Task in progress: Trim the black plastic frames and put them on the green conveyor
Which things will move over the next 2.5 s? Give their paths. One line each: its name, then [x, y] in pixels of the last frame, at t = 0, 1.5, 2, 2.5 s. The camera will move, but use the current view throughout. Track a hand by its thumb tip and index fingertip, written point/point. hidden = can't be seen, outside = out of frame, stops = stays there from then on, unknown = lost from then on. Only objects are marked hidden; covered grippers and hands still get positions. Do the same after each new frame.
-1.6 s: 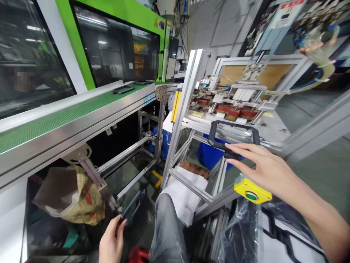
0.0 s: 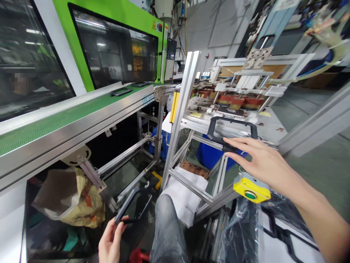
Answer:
black plastic frame: [232, 134] hidden hidden [235, 119]
black plastic frame: [134, 205] [139, 206] [140, 206] [148, 196]
left hand: [121, 222]/[123, 217] [125, 222]/[127, 218] [124, 222]/[126, 218] [129, 211]/[133, 206]

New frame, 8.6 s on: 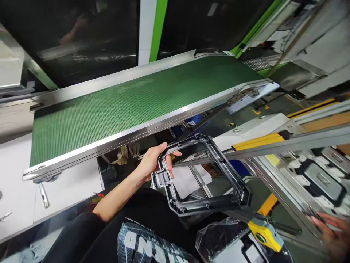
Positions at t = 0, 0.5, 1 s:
black plastic frame: [202, 175] [187, 181] [188, 181]
left hand: [167, 141]/[179, 155] [150, 147]/[165, 166] [163, 145]/[173, 159]

